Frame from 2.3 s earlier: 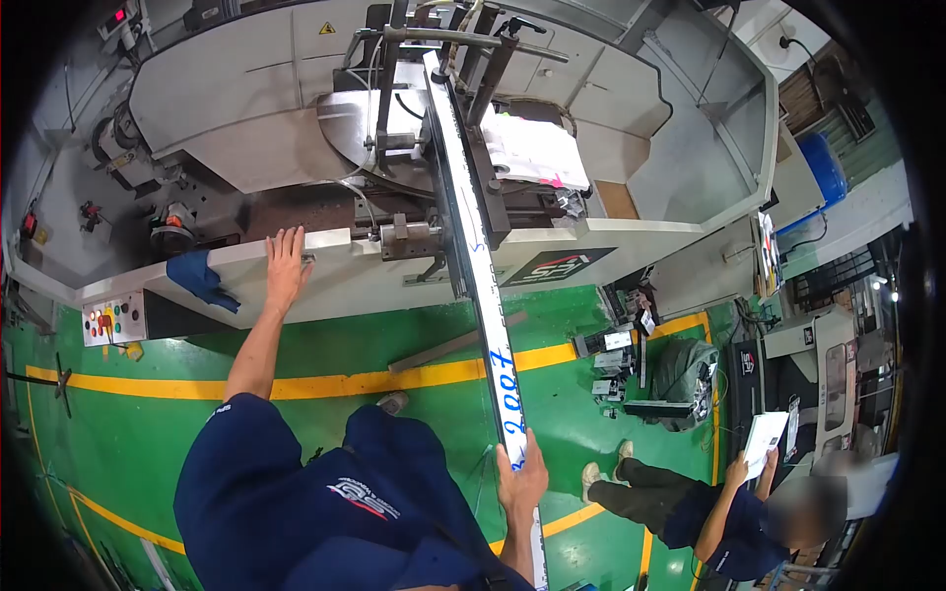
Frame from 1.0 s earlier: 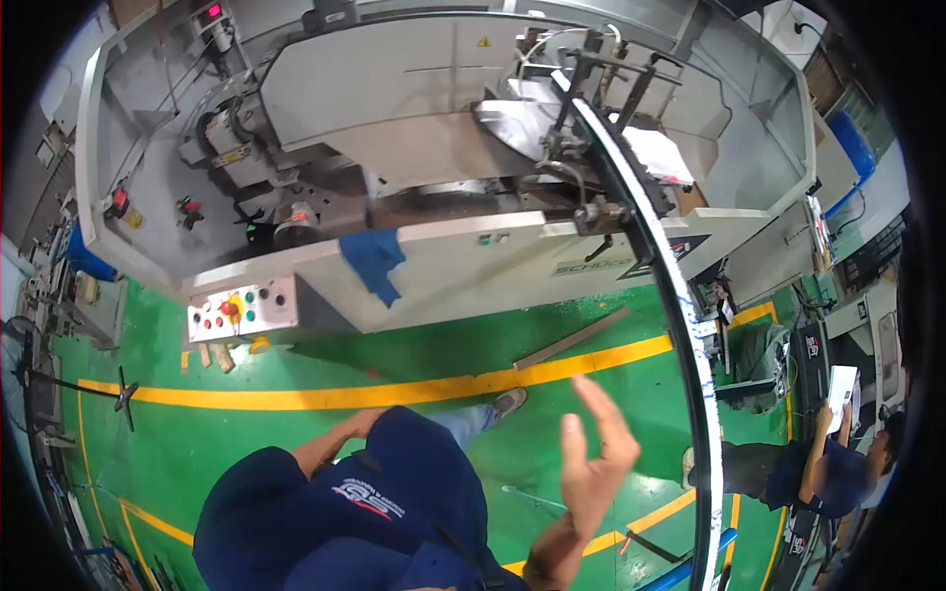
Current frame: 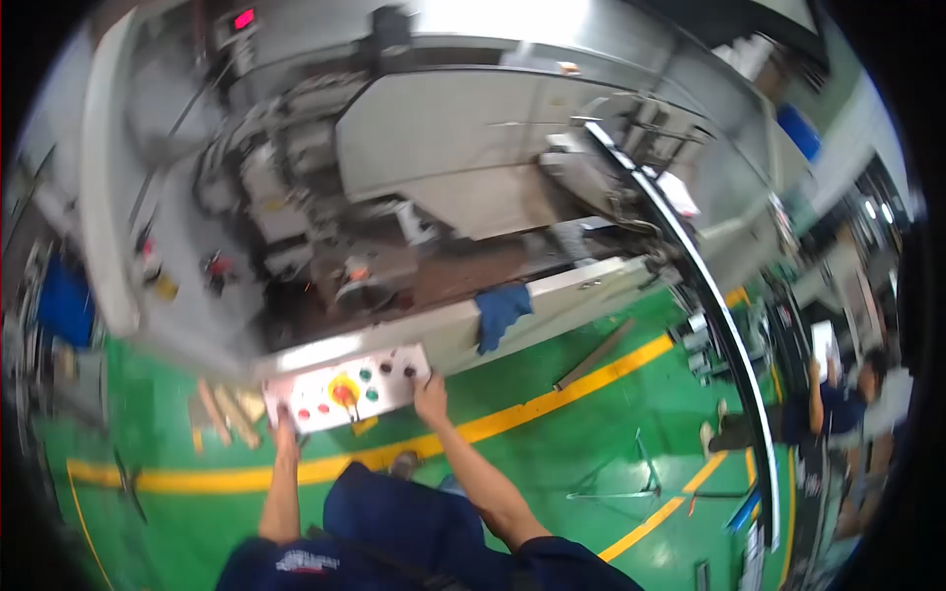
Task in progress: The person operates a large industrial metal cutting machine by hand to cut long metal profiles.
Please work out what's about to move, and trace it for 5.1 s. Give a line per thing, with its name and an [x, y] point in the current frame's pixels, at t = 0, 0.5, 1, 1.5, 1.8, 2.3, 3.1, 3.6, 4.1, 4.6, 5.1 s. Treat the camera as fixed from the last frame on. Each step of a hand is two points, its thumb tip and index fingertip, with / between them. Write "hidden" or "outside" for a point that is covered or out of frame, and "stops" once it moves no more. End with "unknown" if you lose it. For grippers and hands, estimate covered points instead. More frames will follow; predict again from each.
left hand: [279, 405]/[285, 409] [279, 408]/[279, 415] [279, 413]/[271, 411] stops

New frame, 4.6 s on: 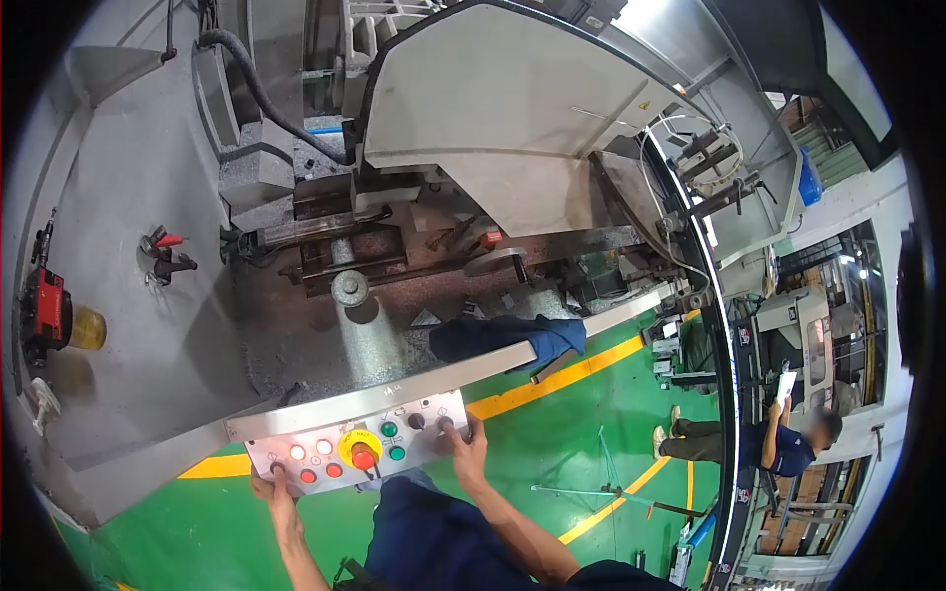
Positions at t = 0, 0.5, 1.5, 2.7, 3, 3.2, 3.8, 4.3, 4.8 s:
left hand: [277, 470]/[250, 458] [277, 468]/[256, 460] [286, 448]/[276, 437] [294, 459]/[282, 445] [298, 462]/[286, 447] [301, 465]/[287, 448] [282, 473]/[265, 471] [626, 432]/[642, 416] [645, 327]/[662, 308]
right hand: [447, 426]/[463, 413] [454, 427]/[471, 416] [477, 429]/[474, 417] [479, 430]/[475, 418] [480, 431]/[476, 418] [481, 432]/[477, 419] [481, 492]/[485, 493] [516, 514]/[514, 515] [560, 501]/[554, 503]

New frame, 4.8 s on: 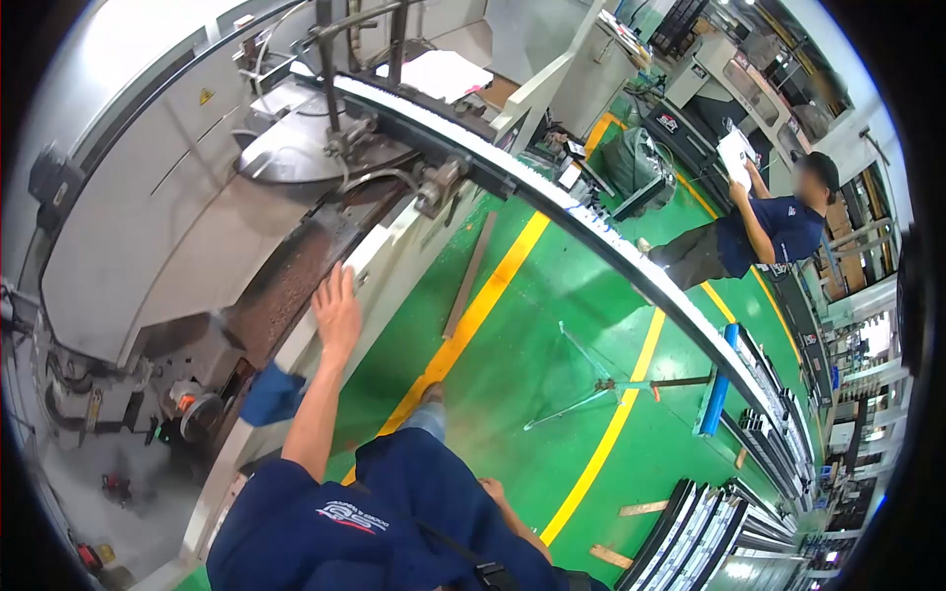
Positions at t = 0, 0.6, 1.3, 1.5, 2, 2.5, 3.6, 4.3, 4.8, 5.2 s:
long black metal profile with white film marked 13-2007: [579, 216] [579, 216] [559, 206] [564, 206] [558, 202] [564, 204] [561, 209] [573, 189] [583, 174] [583, 174]
short black metal profile piece: hidden [447, 149] [447, 143] [448, 141] [457, 150] [505, 178] [558, 239] [532, 192] [471, 148] [443, 147]
left hand: [352, 301]/[346, 269] [367, 289]/[358, 262] [488, 165]/[486, 178] [485, 167]/[488, 181] [502, 173]/[491, 185] [523, 184]/[518, 192] [598, 266]/[565, 255] [587, 230]/[553, 213] [494, 163]/[499, 173] [484, 183]/[493, 186]
right hand: [474, 479]/[474, 480] [572, 302]/[575, 293] [629, 266]/[631, 238] [631, 264]/[632, 236] [632, 267]/[626, 234] [633, 267]/[622, 231] [623, 258]/[609, 232] [623, 235]/[620, 197] [544, 207]/[527, 181] [538, 195]/[525, 158]

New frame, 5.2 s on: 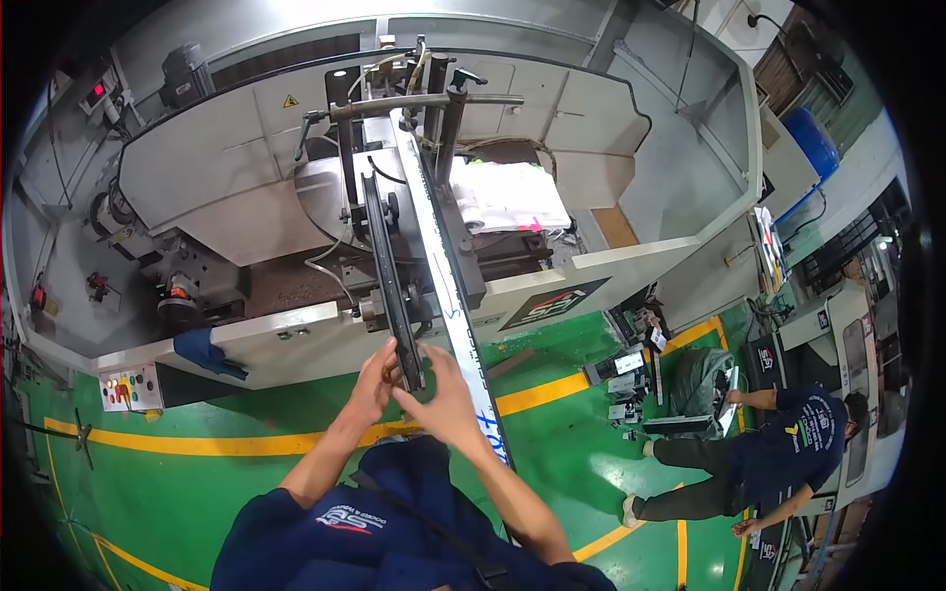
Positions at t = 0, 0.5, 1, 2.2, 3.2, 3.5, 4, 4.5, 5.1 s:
long black metal profile with white film marked 13-2007: [482, 406] [493, 409] [516, 484] [535, 586] [519, 590] outside outside hidden hidden
left hand: [387, 340]/[410, 346] [458, 425]/[465, 413] unknown
right hand: [407, 390]/[430, 346] [481, 495]/[487, 473] [533, 579]/[521, 560] outside/[542, 588] outside outside unknown

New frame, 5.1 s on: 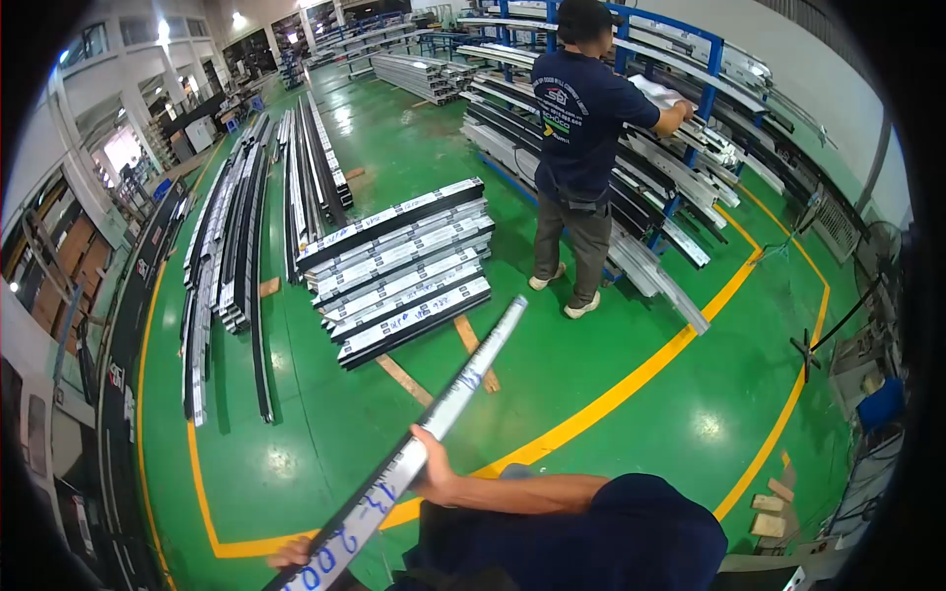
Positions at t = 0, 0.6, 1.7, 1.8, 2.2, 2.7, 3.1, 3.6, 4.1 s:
long black metal profile with white film marked 13-2007: [313, 573] [320, 377] [461, 173] [464, 163] [492, 156] [516, 147] [524, 143] [522, 122] [536, 107]
left hand: [287, 589]/[279, 540] [316, 381]/[340, 353] [444, 165]/[473, 173] [449, 157]/[477, 165] [477, 149]/[501, 158] [503, 132]/[525, 143] [514, 128]/[533, 133] [516, 116]/[529, 120] [521, 91]/[534, 98]
right hand: [413, 428]/[395, 443] [500, 321]/[503, 334] [518, 225]/[517, 234] [521, 216]/[529, 218] [565, 210]/[584, 212] [549, 203]/[555, 216] [555, 191]/[564, 202] [545, 141]/[544, 150] [546, 115]/[549, 128]

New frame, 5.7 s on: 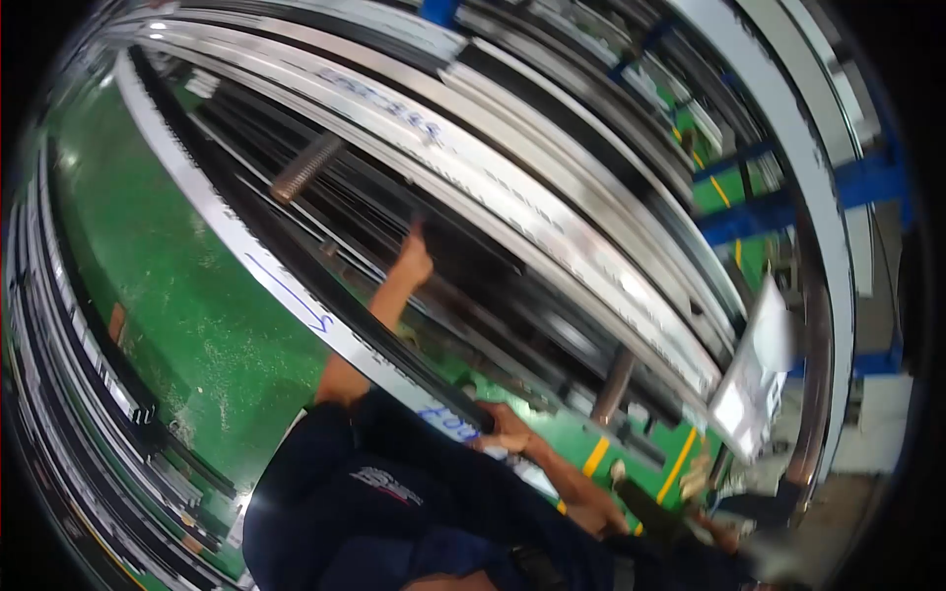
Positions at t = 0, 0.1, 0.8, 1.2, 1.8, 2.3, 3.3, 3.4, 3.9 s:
long black metal profile with white film marked 13-2007: [414, 392] [420, 392] [422, 395] [440, 373] [445, 333] [436, 269] [419, 232] stops
long black metal profile with narrow white strip: [451, 244] [451, 252] [463, 275] [401, 247] [401, 247] hidden hidden hidden hidden
left hand: [422, 225]/[414, 217] [406, 212]/[432, 216] [421, 216]/[414, 240] [409, 288]/[416, 292] [428, 278]/[442, 283] [416, 274]/[423, 296] [417, 270]/[426, 291] [417, 272]/[432, 286] [398, 264]/[416, 263]
right hand: [468, 442]/[466, 407] [473, 443]/[471, 412] [478, 447]/[477, 420] [492, 435]/[486, 406] [489, 397]/[502, 367] [474, 328]/[507, 288] [460, 269]/[481, 239] [474, 283]/[497, 252] [557, 404]/[556, 375]

